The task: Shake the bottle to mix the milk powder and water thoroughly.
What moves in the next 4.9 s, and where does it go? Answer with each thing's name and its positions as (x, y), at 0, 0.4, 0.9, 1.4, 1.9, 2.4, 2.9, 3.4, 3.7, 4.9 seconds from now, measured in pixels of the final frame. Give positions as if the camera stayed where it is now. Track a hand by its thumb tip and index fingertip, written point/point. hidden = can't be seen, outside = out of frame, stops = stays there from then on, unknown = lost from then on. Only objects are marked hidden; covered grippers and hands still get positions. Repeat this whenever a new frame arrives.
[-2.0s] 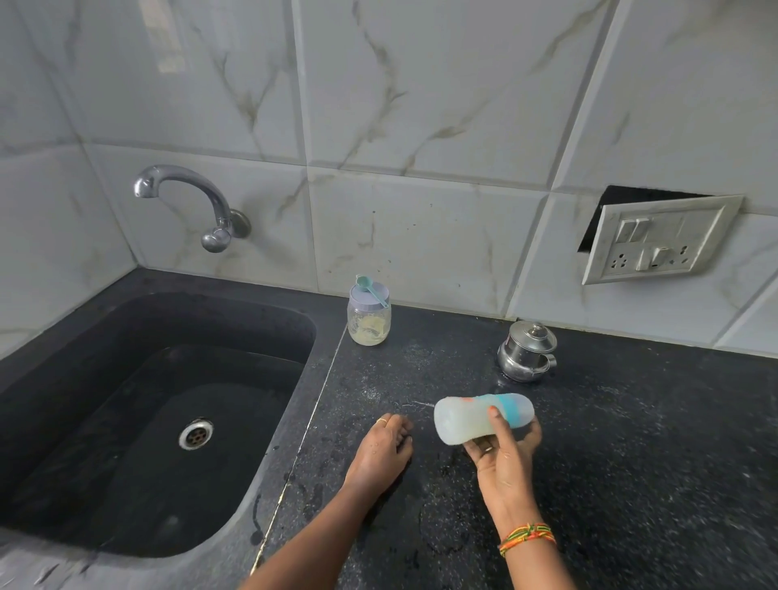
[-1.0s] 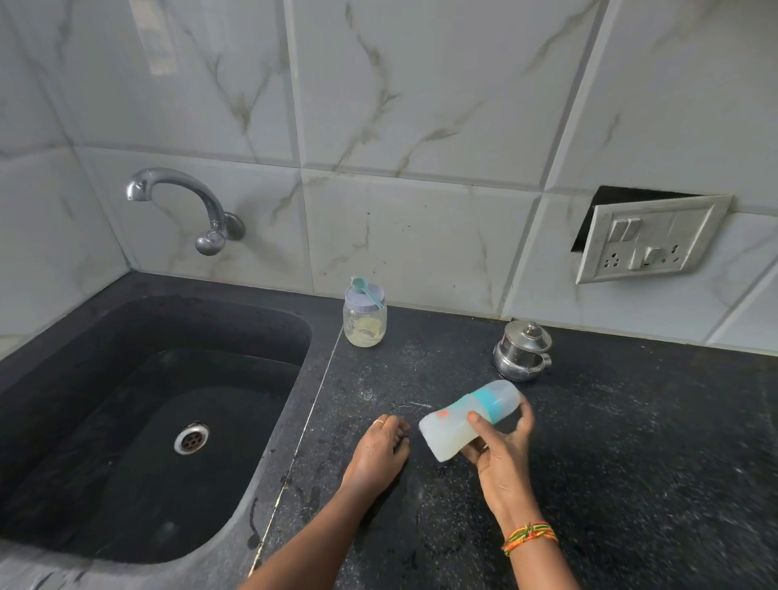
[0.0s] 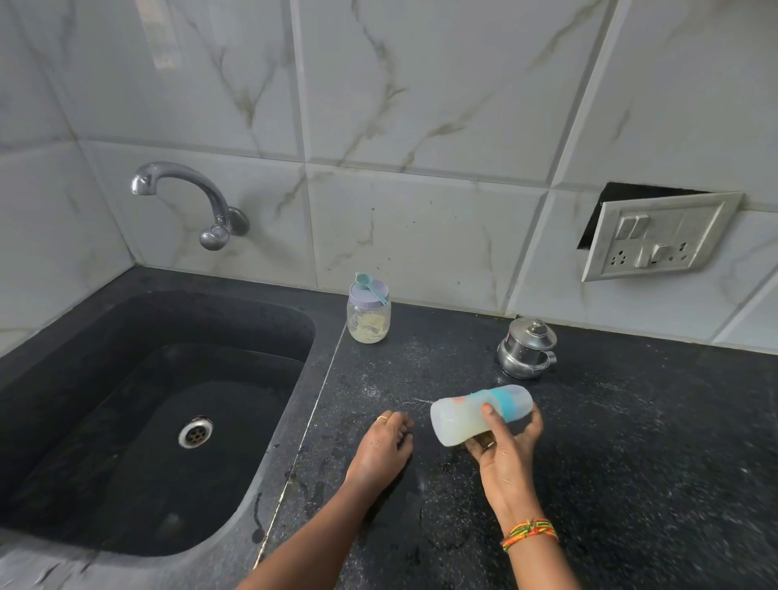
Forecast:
baby bottle with blue collar: (480, 415) (467, 420) (480, 417) (487, 388) (493, 347) (491, 356) (483, 374) (469, 406) (470, 406) (483, 411)
right hand: (471, 414)/(511, 388) (468, 415)/(508, 385) (481, 410)/(516, 391) (498, 378)/(513, 360) (501, 367)/(552, 281) (511, 366)/(529, 303) (507, 376)/(473, 359) (469, 400)/(511, 370) (468, 402)/(510, 375) (481, 406)/(523, 395)

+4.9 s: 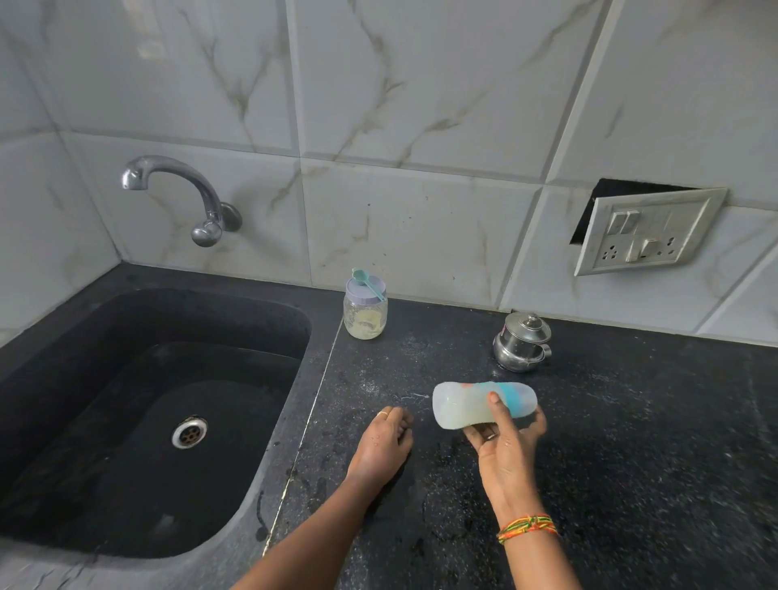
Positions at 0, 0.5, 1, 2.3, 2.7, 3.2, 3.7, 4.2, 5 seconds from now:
baby bottle with blue collar: (484, 404) (477, 407) (474, 407) (485, 403) (470, 412) (471, 408) (481, 408) stops

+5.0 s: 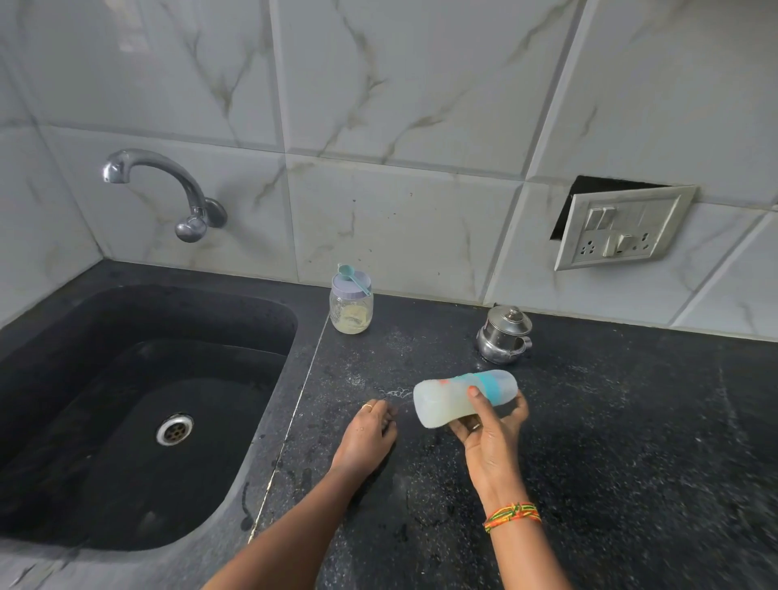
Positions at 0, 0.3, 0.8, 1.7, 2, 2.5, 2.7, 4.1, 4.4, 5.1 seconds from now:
right hand: (465, 392)/(502, 377) (465, 393)/(501, 378) (462, 399)/(500, 377) (474, 395)/(511, 383) (470, 396)/(506, 381) (469, 397)/(505, 380) (466, 398)/(501, 379) (453, 397)/(488, 370) (451, 393)/(488, 366) (446, 393)/(485, 368)

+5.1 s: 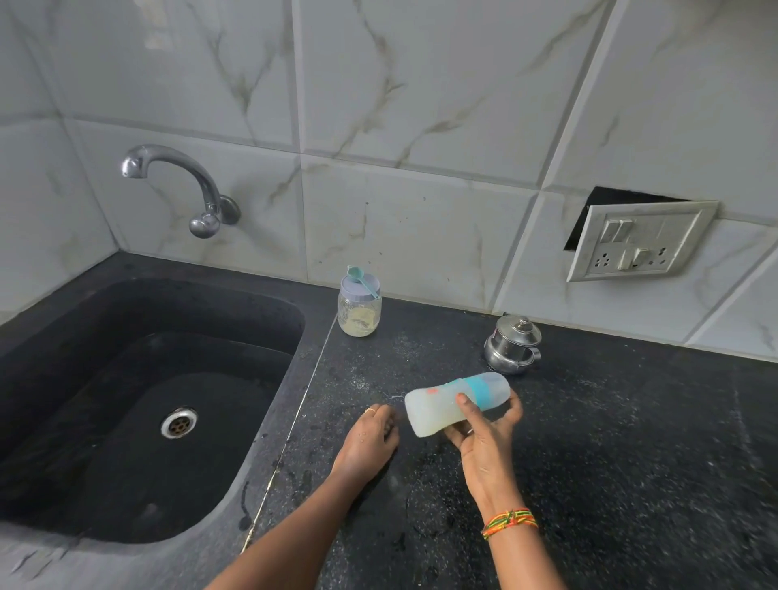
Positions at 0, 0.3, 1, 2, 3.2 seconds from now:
baby bottle with blue collar: (456, 403) (452, 406) (454, 403) (440, 380) (431, 358)
right hand: (451, 402)/(492, 378) (452, 401)/(492, 378) (451, 401)/(492, 374) (441, 382)/(474, 331) (421, 372)/(457, 307)

